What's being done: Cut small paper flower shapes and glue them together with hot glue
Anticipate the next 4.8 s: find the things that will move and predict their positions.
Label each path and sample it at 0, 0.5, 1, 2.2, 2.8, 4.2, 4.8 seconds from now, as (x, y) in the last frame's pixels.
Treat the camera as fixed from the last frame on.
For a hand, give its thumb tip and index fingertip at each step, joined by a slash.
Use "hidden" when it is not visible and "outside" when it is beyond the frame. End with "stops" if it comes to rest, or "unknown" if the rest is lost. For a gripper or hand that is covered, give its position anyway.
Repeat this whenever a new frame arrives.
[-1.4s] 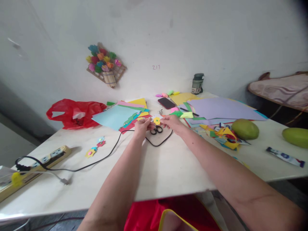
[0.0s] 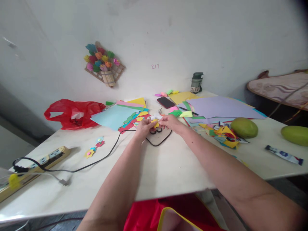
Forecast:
left hand: (158, 121)/(154, 125) (151, 117)/(152, 121) (152, 119)/(150, 123) (156, 123)/(153, 124) (157, 124)/(154, 125) stops
right hand: (158, 123)/(160, 125) (158, 123)/(160, 125) (159, 122)/(160, 124) (158, 116)/(163, 118) (155, 122)/(161, 123) (157, 117)/(160, 122) (156, 122)/(162, 123)

